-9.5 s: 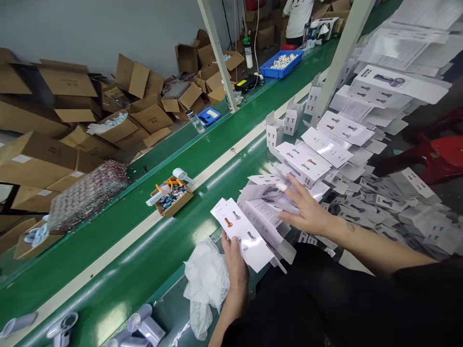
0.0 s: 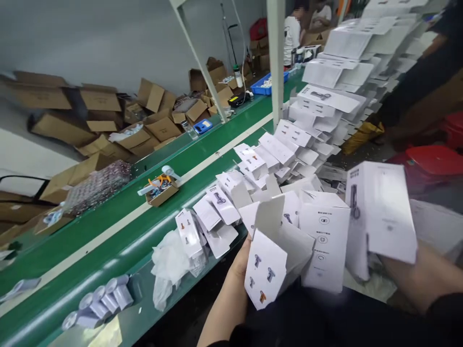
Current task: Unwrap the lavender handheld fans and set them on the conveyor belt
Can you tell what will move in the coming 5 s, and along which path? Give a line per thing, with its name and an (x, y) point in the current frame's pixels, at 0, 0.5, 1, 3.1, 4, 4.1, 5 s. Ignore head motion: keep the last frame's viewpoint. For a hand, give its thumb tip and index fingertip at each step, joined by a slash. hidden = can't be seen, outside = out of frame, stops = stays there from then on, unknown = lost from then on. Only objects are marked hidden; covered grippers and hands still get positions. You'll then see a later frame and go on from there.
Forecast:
bunch of white product boxes: hidden (203, 220) (195, 212) (194, 219) stops
lavender handheld fan: hidden hidden hidden (99, 305) (144, 294) (149, 292) (105, 313)
clear bubble wrap sleeve: hidden hidden hidden (148, 298) (150, 291) (147, 292) (102, 314)

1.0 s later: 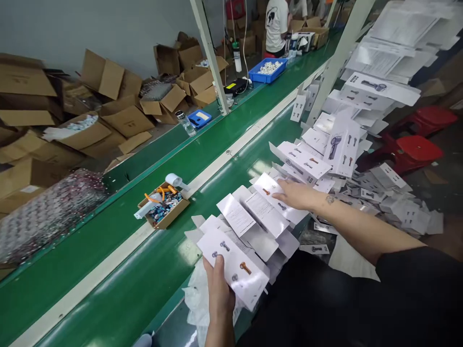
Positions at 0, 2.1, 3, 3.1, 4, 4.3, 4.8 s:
bunch of white product boxes: (247, 236) (249, 247) stops
left hand: (219, 253)/(209, 247) outside (177, 330)/(184, 333) unknown
right hand: (273, 196)/(277, 183) outside outside outside/(212, 343) outside outside outside

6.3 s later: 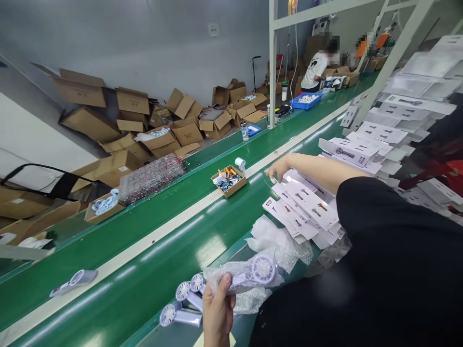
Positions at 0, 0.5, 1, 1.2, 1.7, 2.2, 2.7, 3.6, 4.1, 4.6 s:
lavender handheld fan: (250, 274) (189, 223) (205, 213) (202, 217) (222, 211) (228, 217) stops
lavender handheld fan: (201, 284) (201, 284) (201, 284) (201, 284) (201, 284) (201, 287) (242, 260) (262, 295) (272, 288) (274, 296)
clear bubble wrap sleeve: (242, 275) (187, 228) (204, 217) (200, 221) (223, 212) hidden hidden hidden hidden hidden
clear bubble wrap sleeve: (250, 301) (250, 301) (250, 301) (250, 301) (250, 301) (250, 301) (247, 297) (240, 290) (245, 267) (248, 269)
open white fan box: hidden (229, 210) (224, 220) (224, 220) (226, 217) (225, 217) (234, 212) stops
left hand: (229, 275)/(225, 279) (176, 238)/(174, 241) (197, 220)/(197, 224) (188, 226)/(191, 230) (229, 214)/(225, 208) (212, 286)/(209, 298) (234, 287)/(236, 287) (238, 288)/(234, 275) (239, 282)/(237, 275) (245, 278)/(245, 291)

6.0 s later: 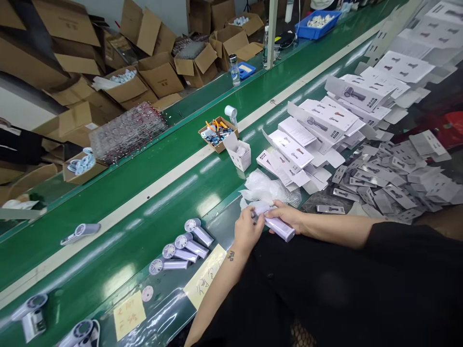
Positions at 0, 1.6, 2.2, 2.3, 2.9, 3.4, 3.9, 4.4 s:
lavender handheld fan: (275, 223) (265, 226) (269, 205) (265, 197) (211, 197) (189, 234) (206, 222) (231, 203)
clear bubble wrap sleeve: (259, 209) (260, 219) (255, 213) (251, 207) (207, 218) (200, 232) (214, 226) (230, 212)
open white fan box: hidden hidden hidden hidden (277, 131) (217, 214) (234, 208) (230, 204)
right hand: (265, 215)/(268, 206) (261, 216)/(265, 225) (260, 209)/(260, 212) (257, 198)/(256, 200) (266, 153)/(269, 147) (242, 224)/(229, 212) (242, 226)/(229, 211) (242, 221)/(232, 206)

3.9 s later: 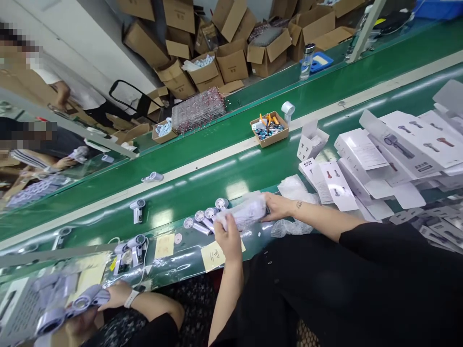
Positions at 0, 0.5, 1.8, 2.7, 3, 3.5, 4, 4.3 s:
lavender handheld fan: (243, 212) (265, 202) (287, 148) stops
lavender handheld fan: (223, 206) (223, 206) (310, 200) (297, 217) (295, 218) (296, 226) (292, 225) (296, 224)
clear bubble wrap sleeve: (241, 213) (257, 206) hidden hidden hidden hidden hidden hidden
clear bubble wrap sleeve: (289, 228) (289, 228) (286, 223) (268, 204) (269, 204) (276, 210) (286, 215) (291, 229)
open white fan box: (265, 206) (263, 201) (286, 149) stops
left hand: (229, 219)/(227, 219) (276, 221)/(269, 211) (279, 220)/(282, 219) (260, 206)/(261, 202) (271, 214)/(274, 212) (280, 221)/(283, 221) (278, 224)/(279, 228) (282, 220)/(280, 225)
right hand: (265, 223)/(257, 205) (266, 218)/(260, 201) (307, 197)/(304, 191) (293, 214)/(287, 208) (288, 214)/(284, 206) (287, 211)/(291, 212) (293, 219)/(299, 221) (308, 215)/(311, 220)

